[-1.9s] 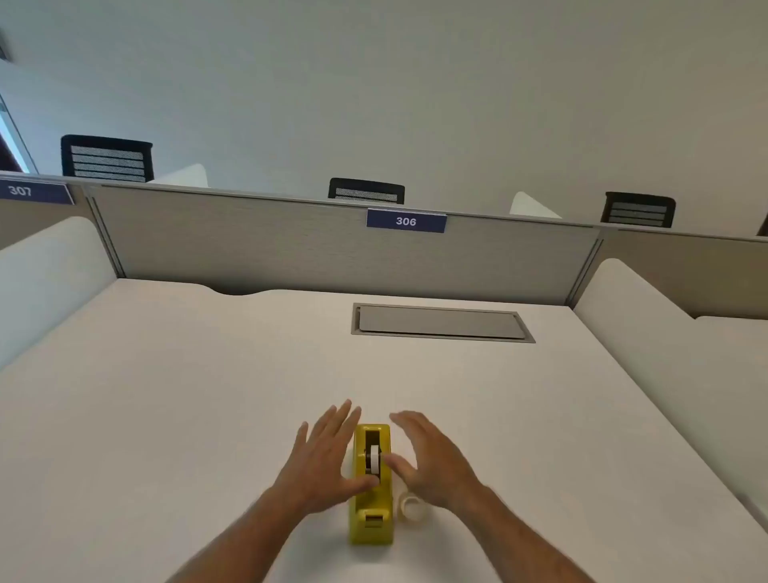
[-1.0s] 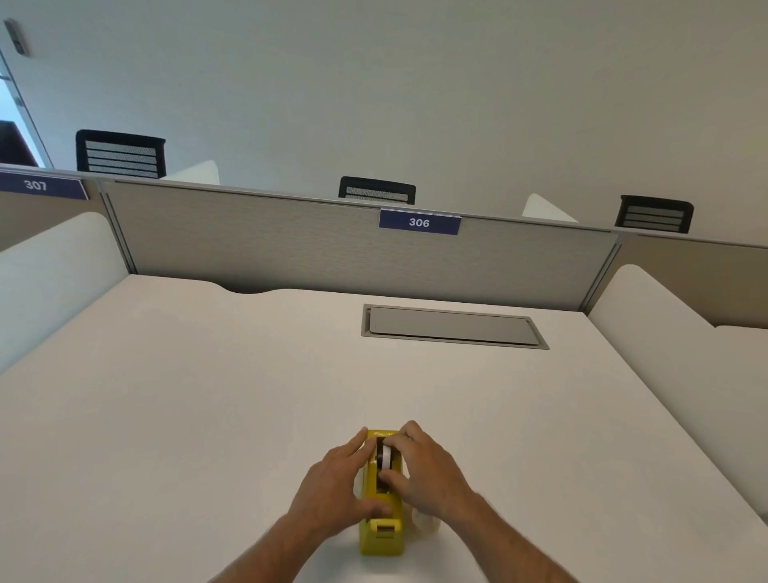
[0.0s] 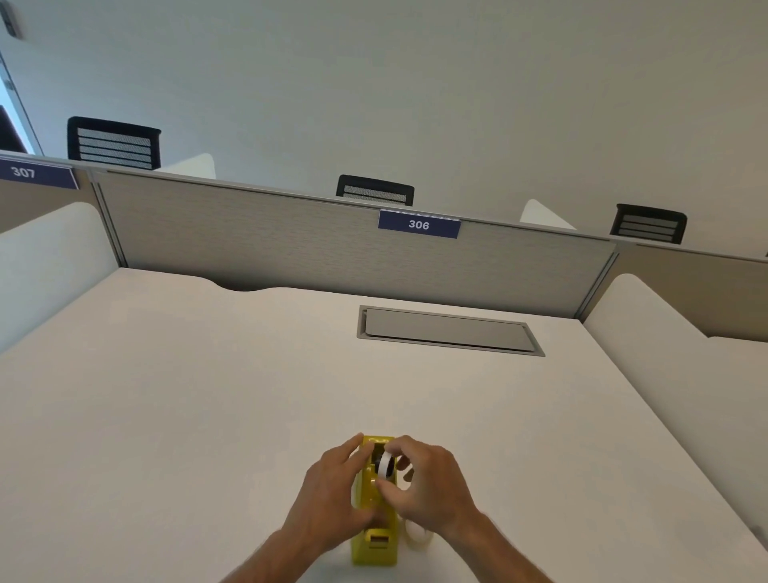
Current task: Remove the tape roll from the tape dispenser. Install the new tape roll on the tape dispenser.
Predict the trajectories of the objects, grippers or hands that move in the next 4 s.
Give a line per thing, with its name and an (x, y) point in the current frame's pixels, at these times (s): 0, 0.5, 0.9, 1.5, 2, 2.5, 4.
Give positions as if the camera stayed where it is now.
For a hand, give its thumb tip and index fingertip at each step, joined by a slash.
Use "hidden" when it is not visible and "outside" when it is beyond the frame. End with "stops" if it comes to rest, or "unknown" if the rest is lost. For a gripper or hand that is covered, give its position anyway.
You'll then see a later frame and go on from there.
nearly empty white tape roll: (385, 465) (386, 466) (390, 470) (397, 462) (422, 484) (422, 489) hidden
full clear tape roll: (416, 531) (416, 531) (416, 531) (416, 531) (416, 531) (416, 531) (405, 478)
left hand: (396, 513)/(383, 438) (380, 480)/(391, 444) (384, 479)/(394, 442) (387, 483)/(398, 452) (386, 484)/(393, 454) (388, 483)/(394, 453) (386, 479)/(401, 452)
right hand: (375, 480)/(381, 454) (375, 476)/(381, 454) (380, 474)/(383, 455) (392, 459)/(394, 450) (429, 480)/(424, 468) (427, 478)/(429, 466) (397, 486)/(402, 465)

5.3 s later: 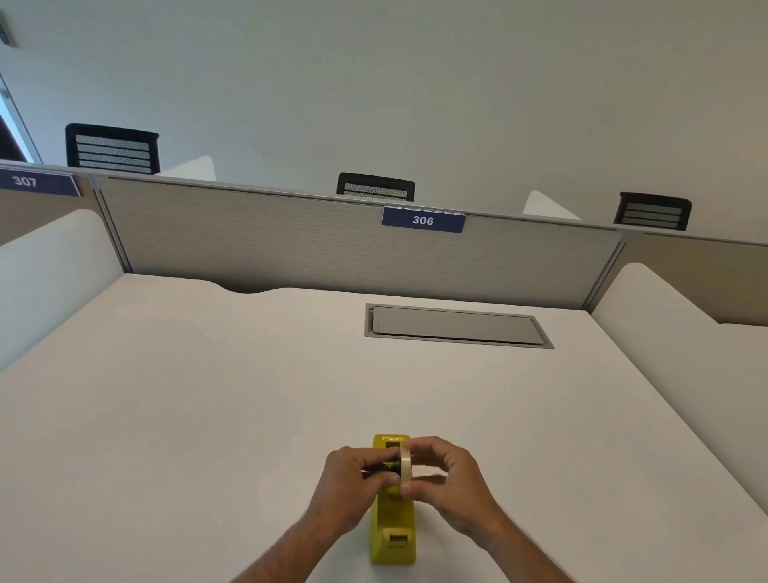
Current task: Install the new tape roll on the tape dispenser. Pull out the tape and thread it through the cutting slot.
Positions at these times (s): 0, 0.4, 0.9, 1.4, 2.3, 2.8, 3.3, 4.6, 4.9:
left hand: (393, 478)/(408, 450) (389, 485)/(381, 439) (392, 483)/(393, 454) (397, 484)/(393, 456) (393, 486)/(392, 441) (401, 485)/(398, 450) stops
right hand: (398, 493)/(402, 452) (392, 488)/(397, 451) (391, 484)/(392, 444) (390, 484)/(386, 444) (390, 486)/(386, 459) (395, 469)/(386, 457) (394, 468)/(387, 463) (396, 466)/(387, 457) (393, 477)/(386, 458)

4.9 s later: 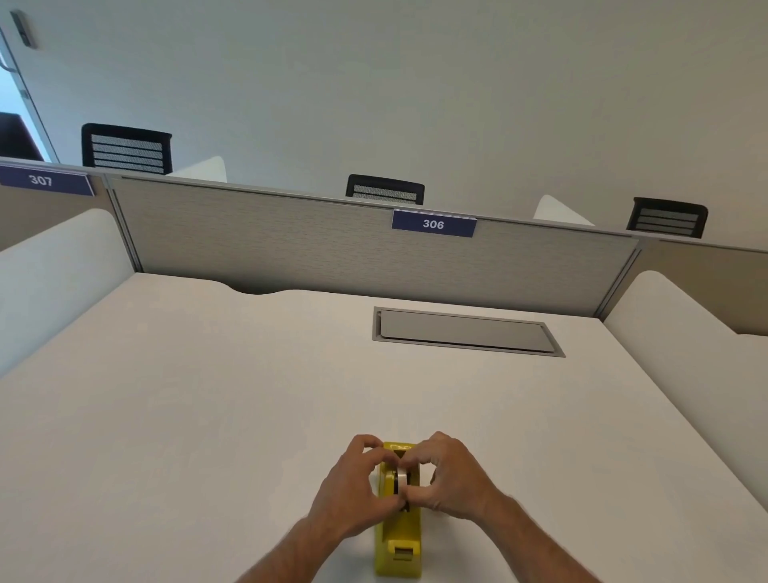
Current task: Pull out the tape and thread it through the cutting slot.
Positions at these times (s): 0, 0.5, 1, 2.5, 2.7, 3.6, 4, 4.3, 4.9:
right hand: (400, 487)/(393, 467) (404, 470)/(395, 467) (402, 485)/(394, 468) (405, 473)/(398, 467) (405, 490)/(400, 470) (406, 484)/(400, 469) (404, 477)/(397, 468) (405, 476)/(396, 467) (404, 483)/(398, 470)

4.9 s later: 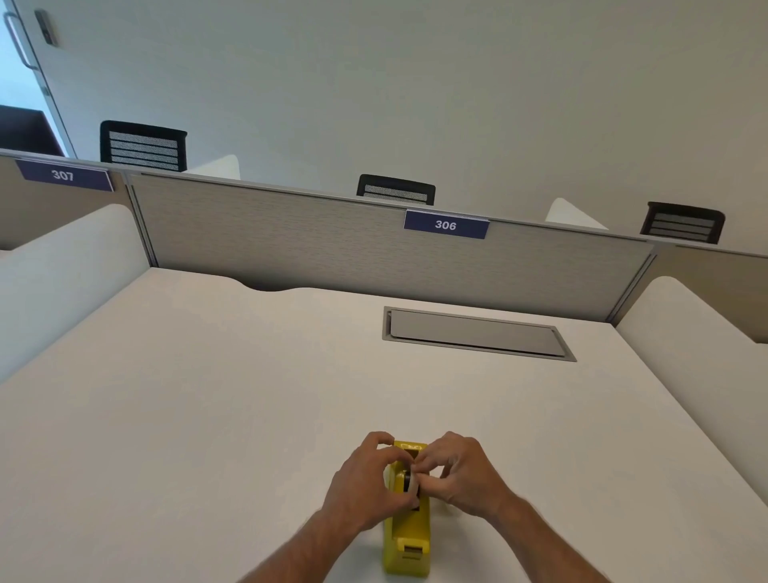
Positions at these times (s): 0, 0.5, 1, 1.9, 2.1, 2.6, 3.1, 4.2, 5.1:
left hand: (426, 500)/(415, 461) (425, 505)/(412, 460) (426, 507)/(411, 462) (426, 505)/(411, 462) (424, 501)/(411, 462) (423, 505)/(411, 463) (423, 504)/(413, 459) (424, 509)/(412, 462) (403, 521)/(399, 441)
right hand: (414, 482)/(409, 469) (415, 474)/(408, 467) (413, 477)/(407, 466) (415, 477)/(408, 476) (418, 473)/(413, 476) (413, 459)/(416, 462) (414, 459)/(418, 464) (419, 447)/(422, 452) (420, 488)/(419, 485)

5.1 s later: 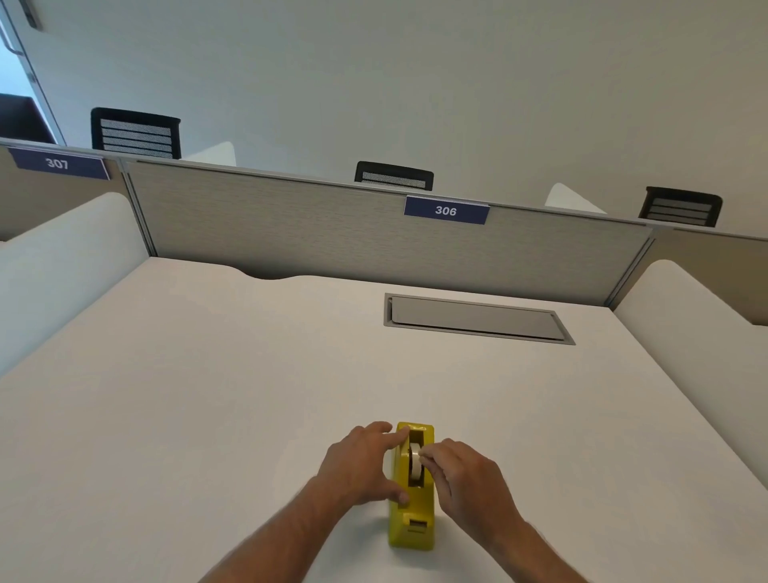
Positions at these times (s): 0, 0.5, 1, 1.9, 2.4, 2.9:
right hand: (425, 466)/(424, 463) (419, 505)/(421, 502) (417, 514)/(420, 527) (413, 570)/(421, 532) (413, 572)/(418, 533) (417, 565)/(420, 525)

